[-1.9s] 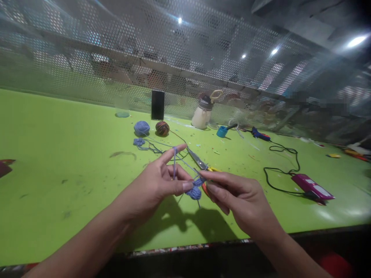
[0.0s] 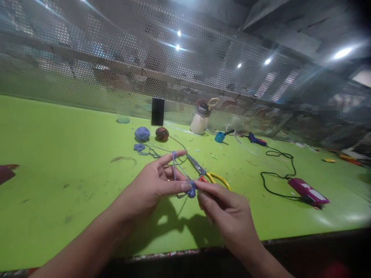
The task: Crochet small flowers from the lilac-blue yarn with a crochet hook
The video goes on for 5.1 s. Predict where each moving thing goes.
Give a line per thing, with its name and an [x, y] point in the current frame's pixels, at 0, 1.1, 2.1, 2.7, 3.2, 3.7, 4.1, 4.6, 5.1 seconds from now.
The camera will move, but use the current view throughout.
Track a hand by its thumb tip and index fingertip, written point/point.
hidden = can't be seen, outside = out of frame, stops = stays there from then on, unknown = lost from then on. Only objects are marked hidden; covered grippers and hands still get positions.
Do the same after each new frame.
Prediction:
lilac-blue crochet flower in progress: [191, 190] [190, 193] [188, 196] [189, 193] [190, 188] [190, 192] [187, 189] [187, 192] [185, 182]
left hand: [193, 185]/[184, 151] [195, 184]/[198, 172] [195, 195]/[203, 174] [193, 189]/[193, 169] [194, 185]/[183, 183] [193, 188]/[179, 152] [193, 188]/[179, 152] [196, 187]/[180, 153] [187, 183]/[188, 150]
right hand: [200, 194]/[191, 185] [204, 201]/[191, 188] [201, 200]/[189, 190] [200, 192]/[192, 183] [200, 189]/[193, 179] [198, 192]/[190, 182] [197, 191]/[188, 181] [197, 192]/[187, 184] [188, 187]/[183, 181]

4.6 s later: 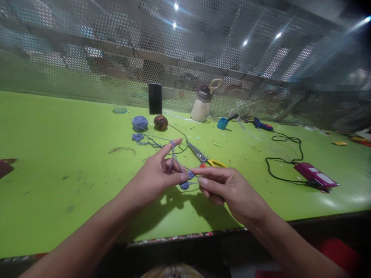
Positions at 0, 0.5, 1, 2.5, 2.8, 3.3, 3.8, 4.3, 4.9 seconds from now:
lilac-blue crochet flower in progress: [187, 181] [184, 171] [191, 180] [191, 181] [192, 181] [192, 181] [193, 181] [191, 177] [191, 178]
thin metal crochet hook: [195, 175] [191, 171] [200, 174] [202, 174] [200, 175] [199, 172] [199, 171] [198, 171] [199, 167]
left hand: [195, 176]/[179, 141] [187, 172]/[187, 138] [195, 174]/[177, 138] [196, 176]/[195, 159] [196, 181]/[188, 140] [196, 179]/[186, 139] [198, 183]/[183, 143] [192, 176]/[189, 142] [194, 176]/[191, 149]
right hand: [197, 181]/[187, 172] [188, 175]/[183, 170] [205, 179]/[200, 161] [204, 182]/[199, 176] [203, 181]/[194, 168] [202, 177]/[191, 169] [203, 176]/[190, 166] [199, 176]/[187, 167] [200, 173]/[191, 155]

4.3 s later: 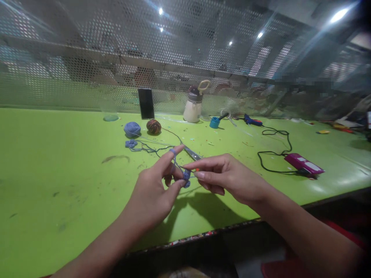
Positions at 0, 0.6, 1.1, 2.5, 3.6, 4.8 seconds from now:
lilac-blue crochet flower in progress: [186, 179] [185, 180] [186, 185] [187, 187] [177, 185] [183, 186]
thin metal crochet hook: [192, 172] [193, 169] [197, 175] [195, 182] [188, 181] [192, 179]
left hand: [188, 178]/[182, 145] [188, 179]/[184, 152] [188, 180]/[189, 159] [187, 181]/[193, 170] [182, 177]/[180, 169] [187, 182]/[192, 176]
right hand: [194, 178]/[182, 170] [194, 174]/[184, 158] [202, 181]/[188, 170] [215, 185]/[188, 181] [208, 192]/[181, 180] [197, 188]/[183, 175]

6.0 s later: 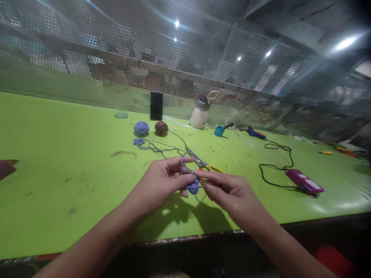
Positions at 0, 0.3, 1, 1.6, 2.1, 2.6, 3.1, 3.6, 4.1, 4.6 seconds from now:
lilac-blue crochet flower in progress: [193, 185] [193, 186] [191, 175] [192, 184] [192, 187] [191, 187] [193, 184] [195, 184] [193, 183] hidden
thin metal crochet hook: [201, 179] [201, 179] [196, 173] [206, 179] [219, 183] [216, 184] [206, 180] [205, 177] [203, 176] [201, 170]
left hand: [200, 177]/[197, 160] [199, 180]/[194, 153] [187, 171]/[198, 153] [200, 176]/[195, 154] [200, 180]/[196, 154] [199, 178]/[197, 155] [199, 175]/[201, 161] [198, 182]/[201, 156] [196, 179]/[196, 153] [188, 176]/[202, 158]
right hand: [204, 186]/[190, 175] [204, 183]/[191, 173] [195, 175]/[190, 166] [207, 182]/[198, 167] [221, 184]/[205, 181] [215, 187]/[204, 182] [210, 186]/[203, 184] [206, 183]/[196, 164] [206, 181]/[190, 171] [201, 171]/[195, 161]

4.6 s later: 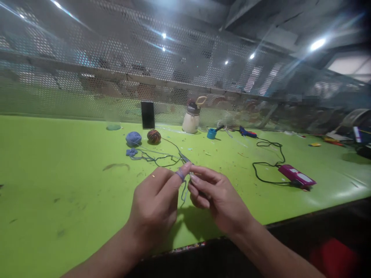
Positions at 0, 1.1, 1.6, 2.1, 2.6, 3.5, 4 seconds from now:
lilac-blue crochet flower in progress: hidden [180, 190] [181, 192] [179, 176] [178, 184] [183, 188] [177, 188]
thin metal crochet hook: [191, 176] [190, 185] [191, 186] [190, 179] [187, 180] [192, 181] [192, 192]
left hand: [178, 183]/[190, 164] [182, 182]/[184, 165] [185, 184]/[186, 167] [176, 178]/[187, 162] [183, 175]/[176, 153] [186, 183]/[186, 162] [181, 184]/[183, 171]
right hand: [190, 177]/[184, 168] [200, 189]/[184, 184] [209, 191]/[183, 187] [191, 183]/[179, 175] [199, 190]/[181, 178] [197, 189]/[187, 179] [196, 195]/[179, 186]

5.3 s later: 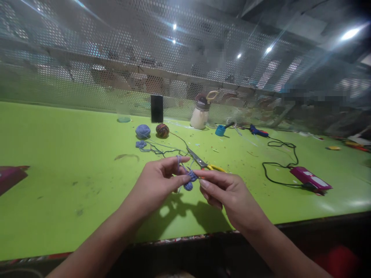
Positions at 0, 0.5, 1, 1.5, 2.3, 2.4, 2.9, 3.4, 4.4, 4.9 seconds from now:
lilac-blue crochet flower in progress: [190, 181] [187, 185] [188, 186] [187, 187] [189, 188] [188, 185] [194, 186] [195, 191] stops
thin metal crochet hook: [198, 177] [198, 179] [198, 178] [197, 180] [199, 182] [198, 179] [204, 180] [212, 185] stops
left hand: [197, 178]/[191, 159] [191, 180]/[189, 157] [192, 183]/[193, 164] [190, 183]/[190, 163] [189, 180]/[194, 159] [185, 178]/[198, 160] [195, 178]/[192, 154] [194, 182]/[192, 155] [196, 186]/[192, 156] [197, 184]/[193, 155]
right hand: [199, 182]/[190, 173] [200, 184]/[191, 175] [199, 182]/[191, 175] [198, 185]/[189, 176] [199, 188]/[189, 179] [197, 186]/[190, 180] [205, 186]/[200, 168] [221, 191]/[205, 181] [219, 192]/[205, 185] [220, 194]/[205, 189]

